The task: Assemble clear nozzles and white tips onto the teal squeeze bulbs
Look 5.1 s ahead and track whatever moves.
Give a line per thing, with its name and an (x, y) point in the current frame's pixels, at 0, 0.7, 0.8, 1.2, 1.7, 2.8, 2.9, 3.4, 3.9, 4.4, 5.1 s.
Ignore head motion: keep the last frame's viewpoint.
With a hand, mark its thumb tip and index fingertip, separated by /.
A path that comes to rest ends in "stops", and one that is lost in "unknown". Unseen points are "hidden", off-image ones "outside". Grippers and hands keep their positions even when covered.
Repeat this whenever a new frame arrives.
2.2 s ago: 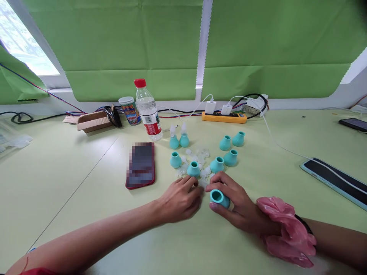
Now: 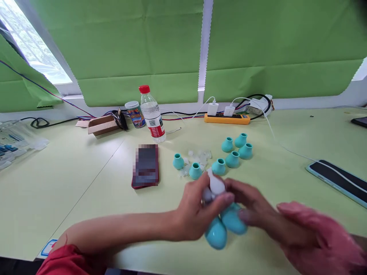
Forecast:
teal squeeze bulb: (234, 218) (232, 204) (231, 203) (229, 201) (228, 197) (226, 199) (225, 199) (225, 197) (224, 203) (230, 199) (226, 203)
teal squeeze bulb: (216, 232) (208, 219) (206, 216) (205, 213) (205, 212) (205, 212) (205, 212) (205, 213) (205, 214) (203, 211) (206, 213)
clear plastic nozzle: hidden (214, 191) (214, 189) (217, 179) (217, 176) (212, 178) (212, 178) (213, 178) (213, 182) (218, 178) (212, 198)
white cone tip: (216, 183) (202, 184) (201, 182) (203, 177) hidden hidden hidden hidden hidden hidden hidden
white cone tip: (207, 196) (195, 188) (193, 186) (193, 182) (194, 184) (194, 184) (194, 184) (193, 186) (193, 186) (191, 183) (195, 187)
left hand: (231, 197)/(226, 196) (212, 188)/(210, 185) (210, 186)/(208, 180) (206, 181)/(202, 163) (209, 184)/(211, 182) (211, 184)/(209, 192) (210, 184)/(209, 190) (211, 187)/(211, 184) (209, 187)/(208, 190) (207, 181)/(205, 185) (210, 188)/(202, 195)
right hand: (232, 207)/(215, 188) (218, 194)/(219, 202) (219, 193)/(221, 203) (222, 189)/(214, 192) (224, 182)/(214, 190) (221, 183)/(215, 189) (221, 182)/(215, 189) (223, 183)/(216, 182) (220, 189)/(209, 182) (224, 182)/(217, 183) (213, 204)/(218, 211)

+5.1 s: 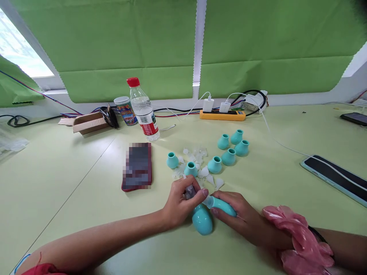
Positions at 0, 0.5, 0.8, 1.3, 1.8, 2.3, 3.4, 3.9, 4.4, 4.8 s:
teal squeeze bulb: (224, 207) (223, 206) (221, 204) (223, 205) (222, 203) (229, 189) (230, 174) stops
teal squeeze bulb: (202, 220) (202, 218) (201, 218) (202, 227) (198, 234) (191, 224) (189, 225) (188, 228) (199, 221) (219, 201)
clear plastic nozzle: (208, 202) (208, 198) (206, 196) (207, 200) (208, 199) (200, 187) (204, 187) hidden hidden hidden
clear plastic nozzle: hidden hidden hidden hidden hidden hidden hidden hidden (188, 197) (203, 188)
white cone tip: (190, 191) (190, 191) (189, 189) (191, 191) (197, 191) (186, 185) (183, 185) (183, 183) (181, 182) (192, 180)
left hand: (206, 190)/(198, 199) (209, 188)/(197, 198) (205, 183)/(196, 198) (207, 189)/(200, 201) (211, 189)/(201, 203) (204, 183)/(196, 187) (195, 180)/(193, 169) (190, 179)/(196, 176) (188, 183)/(186, 183) (200, 186)/(190, 176)
right hand: (210, 208)/(215, 215) (209, 204)/(214, 212) (209, 201)/(220, 211) (211, 208)/(222, 215) (215, 206)/(213, 208) (225, 194)/(224, 184) (225, 174)/(229, 171) (209, 210)/(195, 190) (212, 206)/(205, 202) (223, 213)/(213, 184)

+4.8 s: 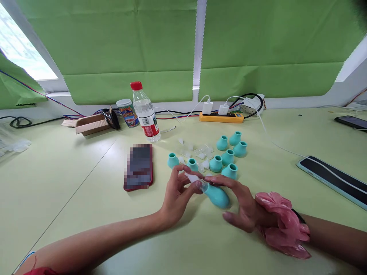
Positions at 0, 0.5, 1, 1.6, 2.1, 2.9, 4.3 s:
teal squeeze bulb: (217, 196) (225, 193) (223, 200) (221, 207) (219, 205) (223, 201) (223, 227)
clear plastic nozzle: (202, 185) (212, 182) (214, 181) (209, 187) (209, 185) (216, 182) (203, 200)
white cone tip: (193, 178) (202, 183) (203, 184) hidden hidden hidden hidden
left hand: (200, 183)/(191, 174) (202, 190)/(209, 177) (202, 188)/(200, 189) (205, 193)/(203, 201) (206, 190)/(206, 197) (199, 188)/(200, 193) (204, 185)/(194, 202)
right hand: (221, 208)/(213, 181) (215, 192)/(211, 179) (222, 188)/(211, 181) (216, 191)/(204, 190) (215, 192)/(205, 186) (222, 190)/(212, 180) (217, 241)/(213, 225)

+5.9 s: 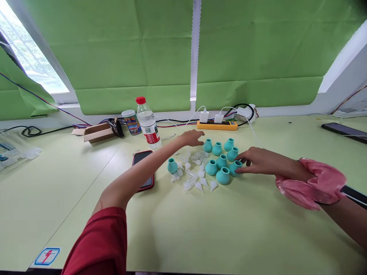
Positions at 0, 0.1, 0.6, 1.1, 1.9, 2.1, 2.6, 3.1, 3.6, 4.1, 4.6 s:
teal squeeze bulb: (172, 166) (172, 166) (172, 166) (172, 165) (186, 148) (189, 145) stops
pile of clear nozzles and white tips: (194, 173) (194, 173) (194, 173) (194, 173) (194, 173) (193, 176) (189, 179) (186, 181) (180, 177) (177, 176) (177, 176)
left hand: (204, 145)/(204, 138) (200, 148)/(200, 141) (190, 160)/(193, 159) (180, 170)/(181, 161) (202, 144)/(199, 138) (209, 161)/(208, 151) (196, 168)/(194, 167) (194, 168)/(199, 166) (165, 167)/(168, 158) (167, 163)/(177, 162) (168, 170)/(172, 168)
right hand: (236, 167)/(236, 164) (236, 166)/(235, 161) (228, 175)/(224, 180) unknown

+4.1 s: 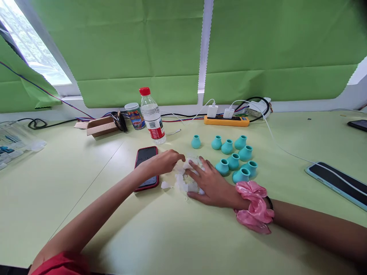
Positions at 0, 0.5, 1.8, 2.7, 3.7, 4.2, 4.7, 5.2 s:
pile of clear nozzles and white tips: (186, 179) (187, 178) (192, 167) stops
clear plastic nozzle: hidden hidden hidden (209, 197) (204, 197) (202, 183) stops
left hand: (173, 162)/(184, 161) (174, 170)/(179, 167) (189, 181)/(192, 179) (188, 184)/(191, 177) (194, 184)/(196, 181) (195, 185)/(198, 182) (195, 187)/(201, 184) (192, 190)/(204, 185)
right hand: (189, 194)/(186, 172) (199, 198)/(195, 183) (205, 189)/(197, 179) (207, 201)/(198, 198) (203, 199)/(203, 197) (202, 186)/(203, 182) (203, 187)/(205, 188) (204, 187)/(205, 187)

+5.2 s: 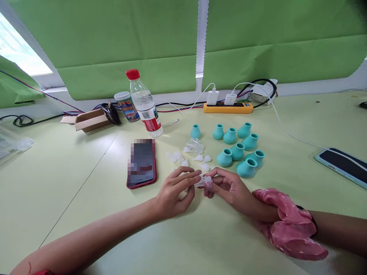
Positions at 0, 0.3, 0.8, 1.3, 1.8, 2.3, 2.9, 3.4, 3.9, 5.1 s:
teal squeeze bulb: (246, 168) (246, 168) (246, 168) (246, 168) (246, 168) (246, 170) (224, 186) (223, 190) (222, 193) (230, 179)
clear plastic nozzle: (205, 182) (208, 181) (204, 186) (204, 186) (204, 188) (202, 182) (199, 183) (202, 189) (201, 195) (210, 172)
left hand: (193, 187)/(207, 182) (192, 186)/(207, 183) (203, 194)/(204, 180) (204, 197)/(202, 184) (206, 199)/(202, 187) (203, 188)/(203, 177) (197, 188)/(198, 186) (205, 200)/(202, 189) (206, 205)/(209, 193) (176, 176)/(173, 172)
right hand: (206, 184)/(207, 183) (208, 186)/(209, 180) (209, 190)/(205, 185) (207, 193)/(206, 188) (213, 199)/(207, 186) (243, 176)/(253, 167) (217, 187)/(214, 180) (217, 186)/(214, 183) (214, 202)/(213, 198) (213, 183)/(214, 183)

